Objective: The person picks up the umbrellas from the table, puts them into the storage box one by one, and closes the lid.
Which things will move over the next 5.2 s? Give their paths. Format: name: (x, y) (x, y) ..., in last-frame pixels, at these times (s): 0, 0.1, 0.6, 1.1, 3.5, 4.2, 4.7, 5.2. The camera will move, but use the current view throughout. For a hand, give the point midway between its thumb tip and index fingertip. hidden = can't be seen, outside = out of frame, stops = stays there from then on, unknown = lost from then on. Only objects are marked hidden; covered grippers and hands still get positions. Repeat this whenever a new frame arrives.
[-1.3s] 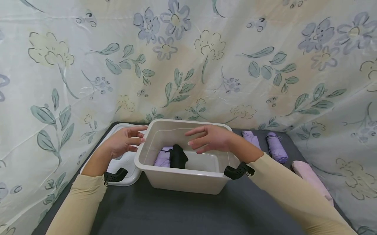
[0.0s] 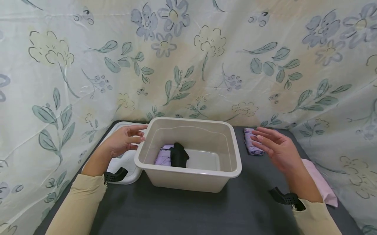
pink folded umbrella: (320, 182) (320, 182) (320, 182) (320, 182) (320, 182) (303, 179) (303, 180) (299, 177)
right hand: (260, 133) (264, 136) (285, 148) (305, 160) unknown

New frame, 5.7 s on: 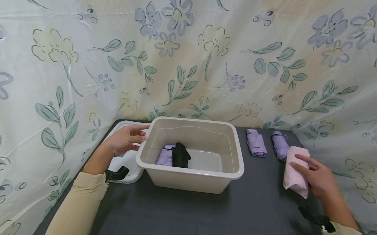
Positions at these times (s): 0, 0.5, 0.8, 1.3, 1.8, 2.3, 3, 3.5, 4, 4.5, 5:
pink folded umbrella: (297, 171) (287, 165) (281, 161) (275, 157) (269, 153) (263, 148) (245, 145) (230, 141) (218, 136) (206, 138) (199, 141)
right hand: (297, 158) (288, 153) (284, 150) (277, 146) (274, 143) (268, 137) (247, 131) (231, 129) (218, 125) (204, 127) (195, 133)

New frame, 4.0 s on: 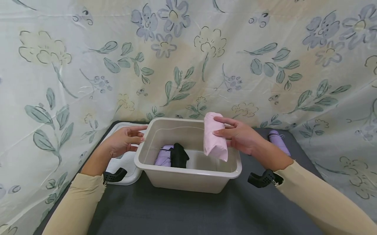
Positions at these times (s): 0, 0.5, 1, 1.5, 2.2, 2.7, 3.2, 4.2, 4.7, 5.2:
pink folded umbrella: (216, 136) (204, 138) (196, 142) (190, 147) (186, 153) (185, 156) (186, 156) (194, 160) stops
right hand: (215, 125) (202, 128) (193, 133) (187, 139) (182, 147) (182, 150) (183, 151) (182, 150) (184, 144) (194, 136)

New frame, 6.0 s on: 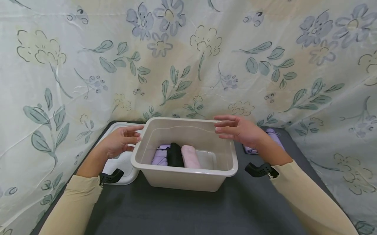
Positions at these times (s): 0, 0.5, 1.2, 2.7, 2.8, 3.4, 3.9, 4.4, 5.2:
right hand: (218, 124) (248, 115) (274, 129) (275, 139) stops

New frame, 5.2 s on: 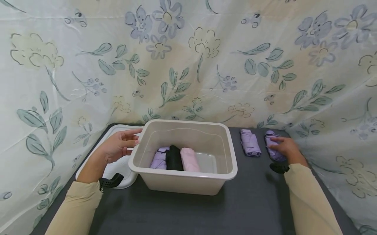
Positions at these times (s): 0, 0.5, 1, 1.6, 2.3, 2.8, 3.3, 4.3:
purple folded umbrella with black stripes: (274, 146) (274, 146) (274, 148) (273, 155) (263, 155) (257, 151) (248, 143) (216, 136)
right hand: (274, 142) (273, 143) (274, 144) (273, 149) (261, 148) (256, 143) (248, 134) (215, 127)

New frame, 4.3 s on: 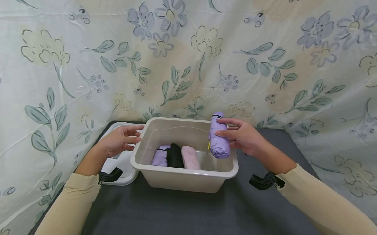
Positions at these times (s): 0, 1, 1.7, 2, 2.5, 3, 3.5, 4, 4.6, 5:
purple folded umbrella with black stripes: (219, 136) (200, 144) (194, 152) (194, 154) (194, 156) (195, 157) (195, 158) (196, 159) (206, 159) (206, 159)
right hand: (218, 127) (195, 138) (189, 146) (189, 150) (189, 152) (190, 155) (190, 156) (190, 151) (194, 145) (202, 135)

